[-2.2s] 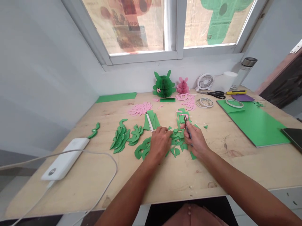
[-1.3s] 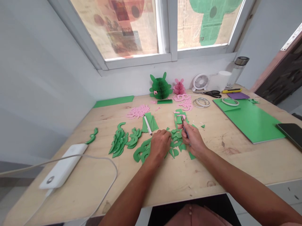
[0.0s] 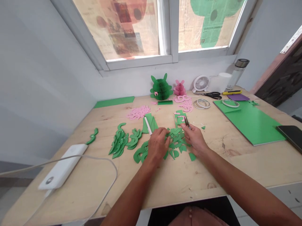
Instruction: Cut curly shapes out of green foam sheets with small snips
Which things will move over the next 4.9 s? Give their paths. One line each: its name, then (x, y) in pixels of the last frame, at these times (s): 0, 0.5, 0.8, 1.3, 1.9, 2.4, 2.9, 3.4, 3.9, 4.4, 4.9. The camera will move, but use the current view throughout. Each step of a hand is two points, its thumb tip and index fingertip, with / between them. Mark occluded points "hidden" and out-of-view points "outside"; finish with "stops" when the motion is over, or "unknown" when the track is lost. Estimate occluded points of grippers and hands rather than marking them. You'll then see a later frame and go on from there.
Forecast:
small snips: (187, 124) (188, 124) (189, 125) (183, 128) (182, 129) (180, 130) (183, 128) (183, 128) (175, 134) (173, 136) (174, 137)
curly green foam piece: (174, 134) (172, 132) (170, 130) (166, 130) (169, 124) (170, 125) (174, 129) (174, 129) (166, 123) stops
left hand: (168, 138)/(170, 135) (169, 136)/(169, 130) (169, 132)/(164, 126) (165, 129)/(162, 133) (173, 134)/(171, 136) (172, 134)/(169, 137) (174, 138)/(172, 140) (175, 138)/(172, 140) (167, 131)/(164, 133) stops
right hand: (181, 124)/(183, 128) (180, 126)/(183, 129) (181, 125)/(184, 129) (176, 131)/(179, 134) (175, 131)/(178, 135) (172, 134)/(176, 137) (176, 130)/(179, 133) (176, 130)/(179, 132) (174, 130)/(173, 141) (172, 132)/(171, 143) (172, 133)/(171, 144)

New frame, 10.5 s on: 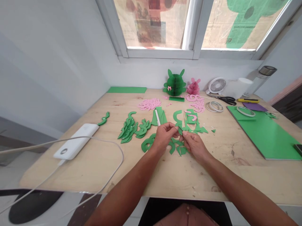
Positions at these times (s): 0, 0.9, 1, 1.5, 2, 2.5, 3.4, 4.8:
small snips: (183, 135) (183, 135) (183, 135) (183, 135) (183, 135) (183, 134) (193, 130) (185, 137)
curly green foam piece: (178, 122) (178, 122) (178, 122) (178, 122) (178, 122) (175, 121) (183, 132) (180, 125)
right hand: (183, 130)/(181, 141) (183, 130)/(181, 142) (183, 130)/(181, 141) (183, 130)/(181, 142) (183, 130)/(181, 141) (183, 130)/(181, 142) (184, 131)/(188, 136) (184, 130)/(180, 139)

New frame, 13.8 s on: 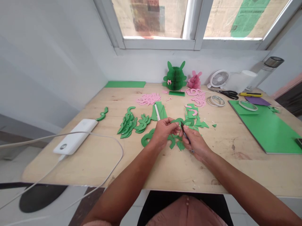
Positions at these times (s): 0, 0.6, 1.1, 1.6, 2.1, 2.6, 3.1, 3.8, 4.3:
left hand: (181, 123)/(177, 125) (182, 123)/(177, 125) (181, 124)/(177, 125) (182, 124)/(178, 126) (180, 124)/(176, 126) (180, 124)/(176, 126) (179, 125)/(175, 127) (175, 127)/(173, 128) (176, 128)/(173, 129)

